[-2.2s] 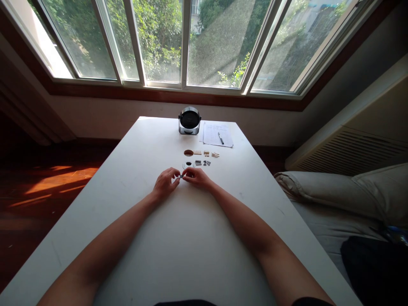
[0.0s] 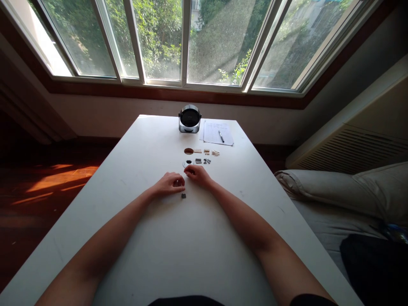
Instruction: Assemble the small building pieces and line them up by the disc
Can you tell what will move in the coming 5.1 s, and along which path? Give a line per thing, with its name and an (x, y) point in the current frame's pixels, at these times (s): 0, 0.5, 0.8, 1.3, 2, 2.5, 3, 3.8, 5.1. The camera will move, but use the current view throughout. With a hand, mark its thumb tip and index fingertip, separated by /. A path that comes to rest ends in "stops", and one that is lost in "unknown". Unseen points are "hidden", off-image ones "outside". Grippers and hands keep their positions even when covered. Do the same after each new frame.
small dark gray building piece: (184, 196) (183, 185) (179, 174) stops
left hand: (184, 189)/(183, 187) (183, 187)/(186, 186) (178, 175)/(180, 174) (178, 174)/(180, 174) (179, 174)/(180, 174) (180, 174)/(181, 172) (180, 174)/(179, 172) (180, 174)/(179, 172) (180, 173)/(181, 175)

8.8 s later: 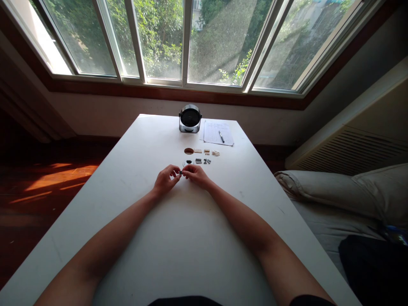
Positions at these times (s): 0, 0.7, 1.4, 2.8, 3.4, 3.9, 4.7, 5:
small dark gray building piece: (181, 173) (181, 173) (211, 160) hidden hidden hidden hidden hidden
left hand: (181, 175)/(180, 173) (179, 174)/(180, 173) (178, 175)/(180, 174) (183, 185)/(182, 170) stops
right hand: (183, 173)/(183, 173) (183, 174)/(183, 173) (212, 162)/(212, 162) (191, 187)/(190, 173) (190, 192)/(190, 174) unknown

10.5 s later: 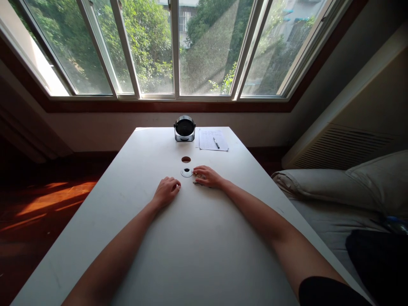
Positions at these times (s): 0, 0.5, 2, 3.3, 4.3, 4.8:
bunch of small tan and gray building pieces: (198, 179) (190, 196) (189, 192) (185, 189) stops
left hand: (179, 187)/(181, 188) (177, 185)/(178, 183) (201, 199)/(201, 184) (194, 194)/(195, 187) stops
right hand: (196, 180)/(192, 174) (189, 173)/(187, 174) (203, 169)/(200, 172) (181, 141)/(186, 132) stops

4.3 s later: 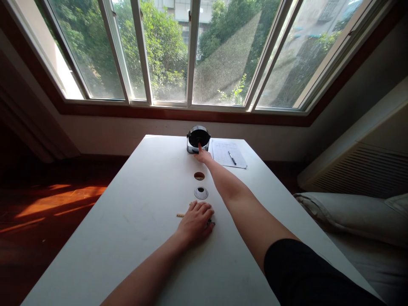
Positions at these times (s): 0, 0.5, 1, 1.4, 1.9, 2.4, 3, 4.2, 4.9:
bunch of small tan and gray building pieces: (200, 218) (200, 218) (200, 218) (200, 218) (200, 218) (197, 215) (181, 203) (178, 204) (172, 196)
left hand: (213, 225)/(216, 215) (213, 225)/(215, 215) (213, 225)/(215, 214) (213, 225)/(215, 214) (213, 226)/(214, 215) (210, 221)/(209, 215) (190, 207)/(194, 200) (206, 228)/(210, 212) (187, 205)/(185, 193)
right hand: (194, 155)/(200, 143) (196, 156)/(201, 143) (196, 158)/(201, 145) (196, 156)/(201, 145) (196, 157)/(202, 145) (196, 159)/(201, 148) (200, 177)/(198, 175) (212, 194)/(207, 192) (209, 196)/(204, 196)

